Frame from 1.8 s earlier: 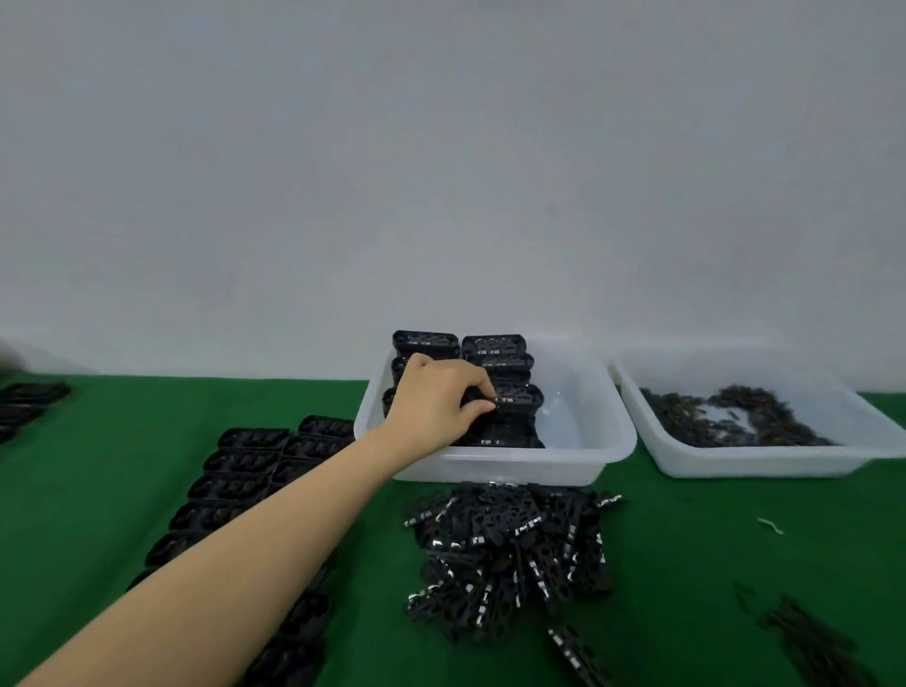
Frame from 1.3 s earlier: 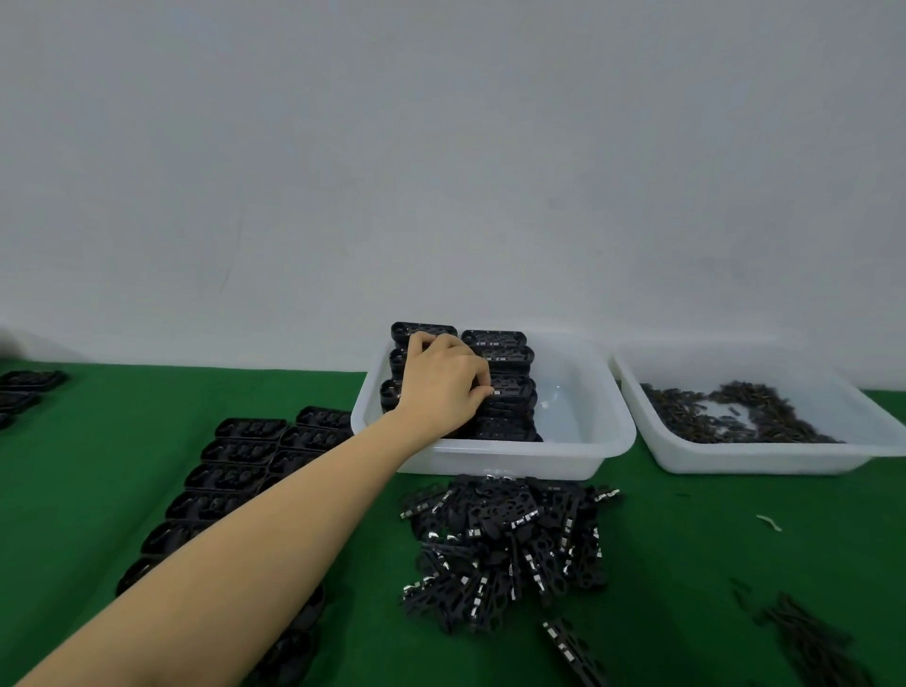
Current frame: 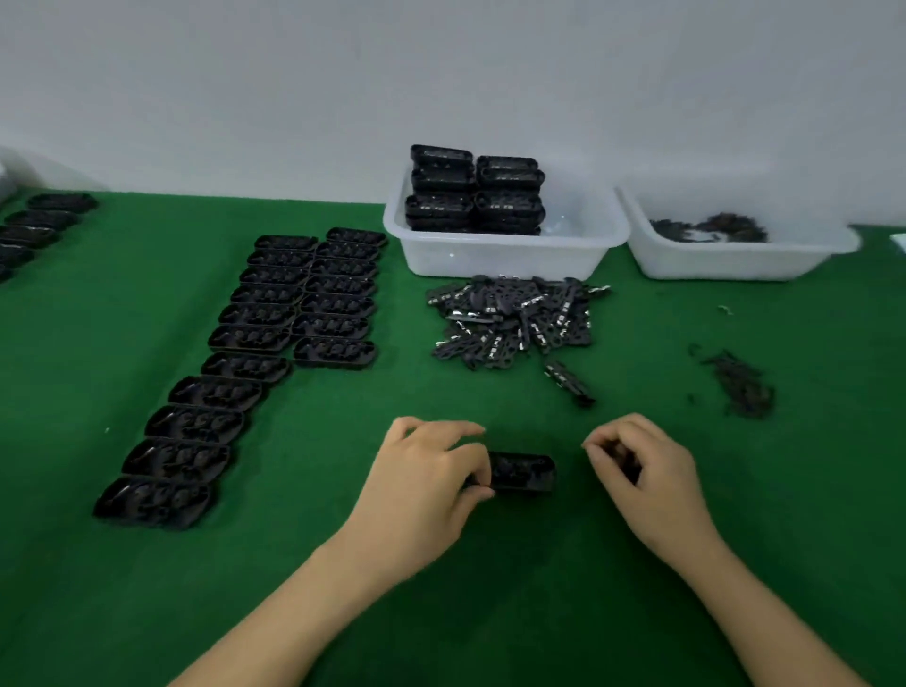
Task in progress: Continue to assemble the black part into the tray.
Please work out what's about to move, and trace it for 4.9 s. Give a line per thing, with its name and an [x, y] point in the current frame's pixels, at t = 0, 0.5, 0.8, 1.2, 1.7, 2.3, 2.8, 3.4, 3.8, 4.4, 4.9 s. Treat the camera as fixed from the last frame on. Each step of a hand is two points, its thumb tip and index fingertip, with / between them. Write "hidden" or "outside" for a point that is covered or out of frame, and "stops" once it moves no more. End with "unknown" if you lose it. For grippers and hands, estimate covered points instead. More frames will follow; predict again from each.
black oblong plastic tray: [507, 472] [529, 482] [529, 482] [533, 479] [537, 475] [541, 478] [524, 473] [525, 472] [515, 458] [505, 444] [501, 440]
flat black insert with metal contacts: [569, 382] [552, 383] [528, 419] [524, 461] [541, 460] [544, 468] [521, 470] [524, 468] [514, 455] [508, 441] [507, 436]
left hand: [486, 503]/[481, 493] [528, 434]/[506, 394] [548, 447]/[535, 412] [538, 472]/[550, 441] [557, 470]/[580, 436] [568, 468]/[569, 439] [501, 495]/[500, 475] [498, 491]/[510, 477] [487, 488]/[500, 468] [479, 466]/[493, 445] [482, 464]/[498, 443]
right hand: [588, 447]/[587, 455] [585, 379]/[585, 391] [551, 429]/[562, 395] [537, 497]/[553, 455] [536, 495]/[557, 457] [531, 497]/[563, 470] [532, 496]/[556, 463] [590, 442]/[602, 429] [712, 393]/[723, 395] [698, 392]/[668, 386] [656, 444]/[619, 394]

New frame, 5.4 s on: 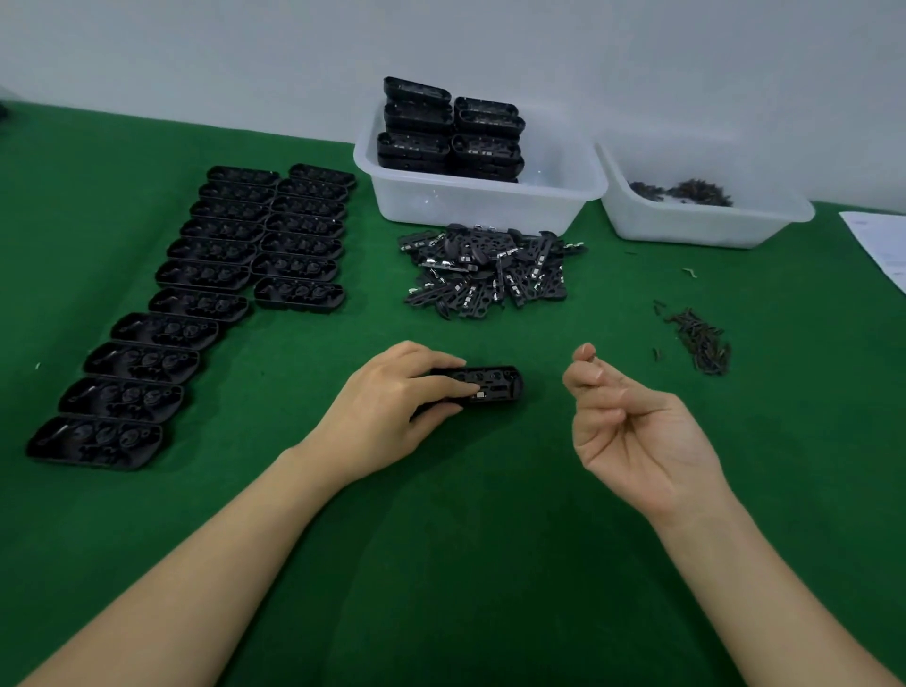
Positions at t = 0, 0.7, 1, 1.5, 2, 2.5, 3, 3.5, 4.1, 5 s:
right hand: [579, 378]/[582, 352] [549, 345]/[548, 347] [494, 377]/[495, 376] [493, 382]/[492, 374] [494, 387]/[496, 382] [502, 387]/[502, 382] [485, 382]/[512, 369] [501, 363]/[522, 355] [489, 389]/[502, 365] [487, 377]/[488, 376]

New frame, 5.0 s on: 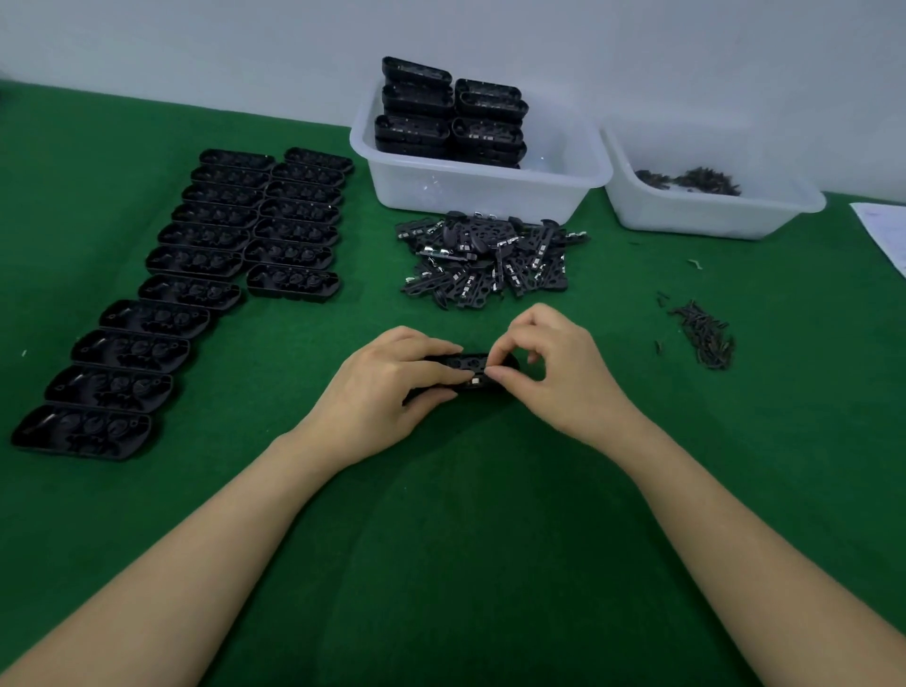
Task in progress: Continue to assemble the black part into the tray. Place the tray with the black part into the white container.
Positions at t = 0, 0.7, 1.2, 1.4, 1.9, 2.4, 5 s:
black oblong plastic tray: [470, 373] [472, 372] [472, 371] [471, 371] [469, 371] [468, 371] [491, 132]
flat black insert with metal contacts: [474, 373] [476, 372] [475, 371] [474, 371] [473, 374] [468, 372] [491, 130]
right hand: [484, 370]/[485, 368] [480, 361]/[487, 362] [479, 356]/[477, 352] [473, 353]/[471, 348] [475, 360]/[473, 362] [479, 370]/[476, 366] unknown

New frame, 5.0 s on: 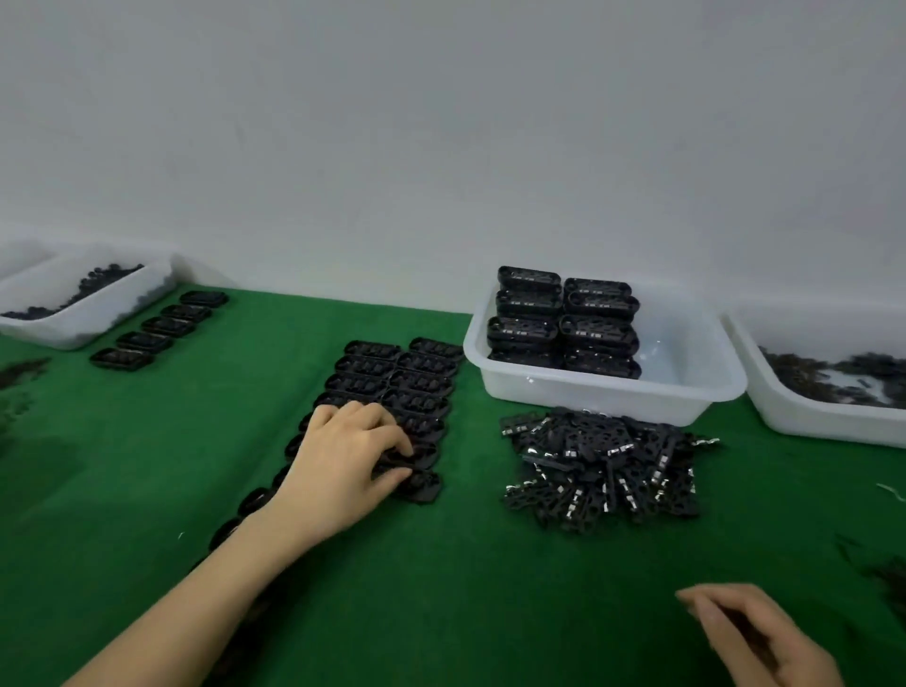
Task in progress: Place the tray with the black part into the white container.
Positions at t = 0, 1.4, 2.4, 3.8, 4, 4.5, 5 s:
black oblong plastic tray: hidden [617, 680] [615, 672] [609, 663] [604, 664] [609, 670] outside
flat black insert with metal contacts: hidden [647, 567] [625, 650] [613, 663] [610, 664] [612, 670] outside

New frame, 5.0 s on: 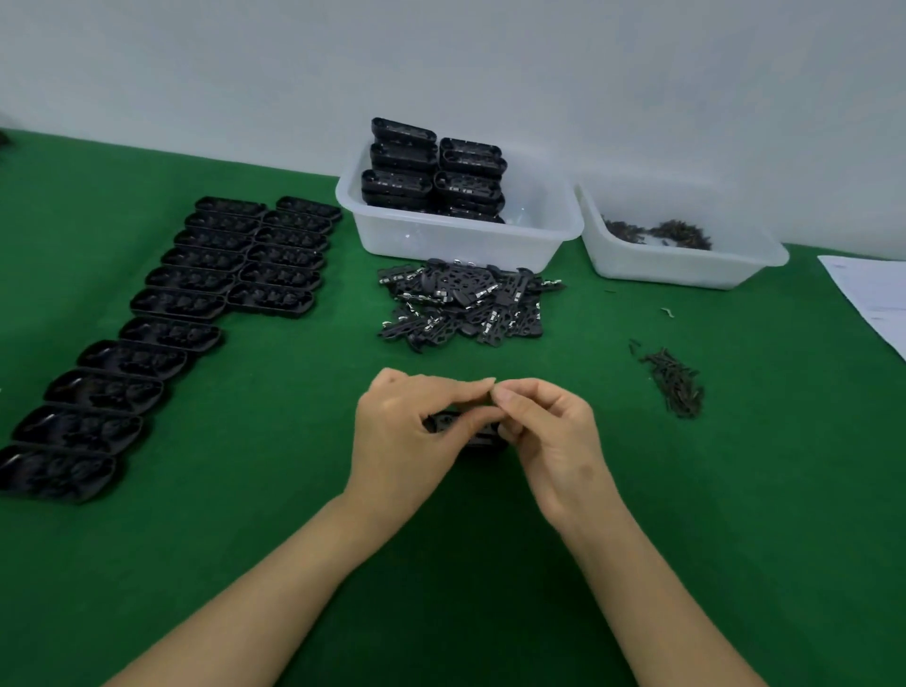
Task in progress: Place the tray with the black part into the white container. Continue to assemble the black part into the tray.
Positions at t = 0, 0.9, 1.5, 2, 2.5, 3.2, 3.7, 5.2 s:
black oblong plastic tray: [463, 431] [463, 431] [478, 438] [483, 437] [459, 431] [458, 434] [457, 433] hidden
flat black insert with metal contacts: [464, 429] [464, 429] [491, 439] [495, 438] [461, 429] [460, 434] [459, 433] hidden
left hand: [502, 409]/[495, 383] [465, 392]/[462, 375] [484, 431]/[482, 431] [488, 422]/[491, 424] [448, 448]/[447, 403] stops
right hand: [496, 399]/[492, 395] [634, 388]/[645, 378] [465, 456]/[482, 406] [465, 454]/[480, 410] [471, 455]/[480, 408] [474, 436]/[483, 423] [475, 447]/[480, 423] unknown

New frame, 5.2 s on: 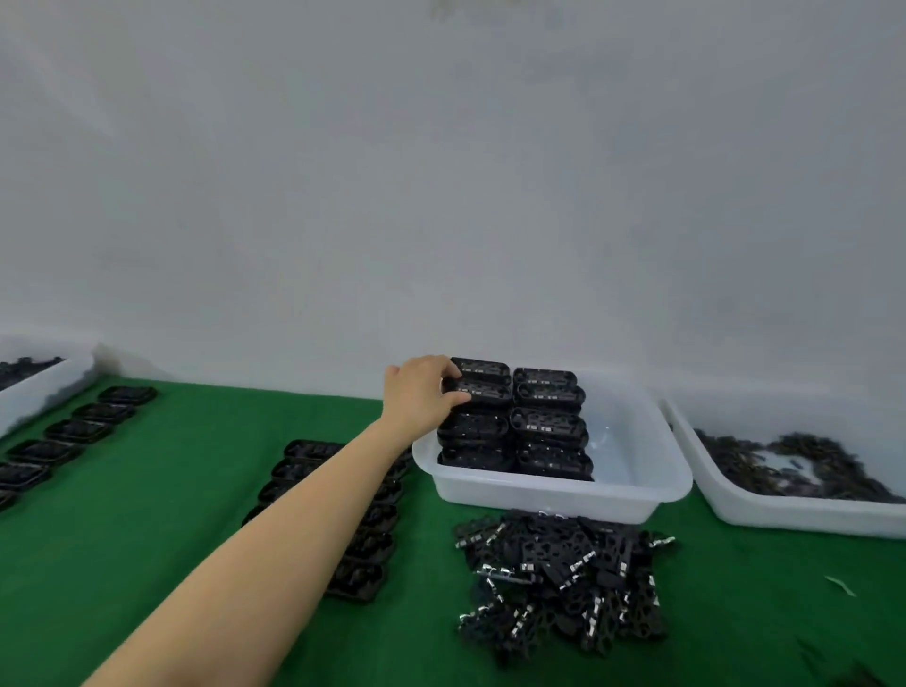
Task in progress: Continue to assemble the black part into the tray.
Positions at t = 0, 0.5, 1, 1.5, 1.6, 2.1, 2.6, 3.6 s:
black oblong plastic tray: [344, 579] [344, 579] [344, 579] [346, 602] [374, 651] outside outside outside
flat black insert with metal contacts: hidden hidden hidden hidden hidden hidden [478, 628] outside

